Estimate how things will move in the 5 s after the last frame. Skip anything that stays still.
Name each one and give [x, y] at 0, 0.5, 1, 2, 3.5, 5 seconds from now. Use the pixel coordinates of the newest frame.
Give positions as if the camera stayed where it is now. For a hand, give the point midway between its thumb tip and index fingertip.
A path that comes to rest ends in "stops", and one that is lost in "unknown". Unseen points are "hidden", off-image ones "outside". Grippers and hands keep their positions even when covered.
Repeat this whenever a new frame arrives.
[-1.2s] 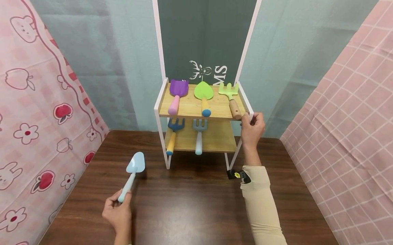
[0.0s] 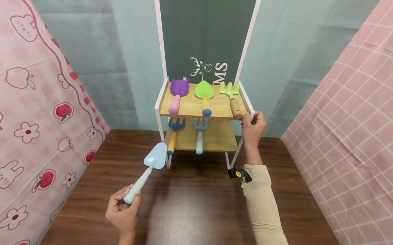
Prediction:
light blue toy shovel: [149, 170] [168, 167] [184, 166] [202, 158] [220, 147] [221, 140]
left hand: [136, 194] [155, 190] [174, 185] [197, 177] [219, 160] [226, 151]

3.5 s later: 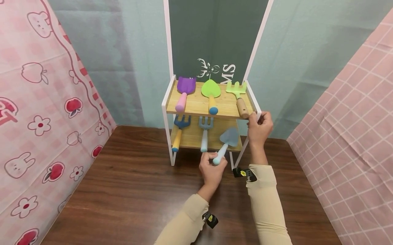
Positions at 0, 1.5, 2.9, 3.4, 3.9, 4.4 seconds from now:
light blue toy shovel: [225, 146] [226, 139] [230, 136] stops
left hand: [224, 159] [231, 151] [238, 153] [237, 150] [238, 150] [229, 151]

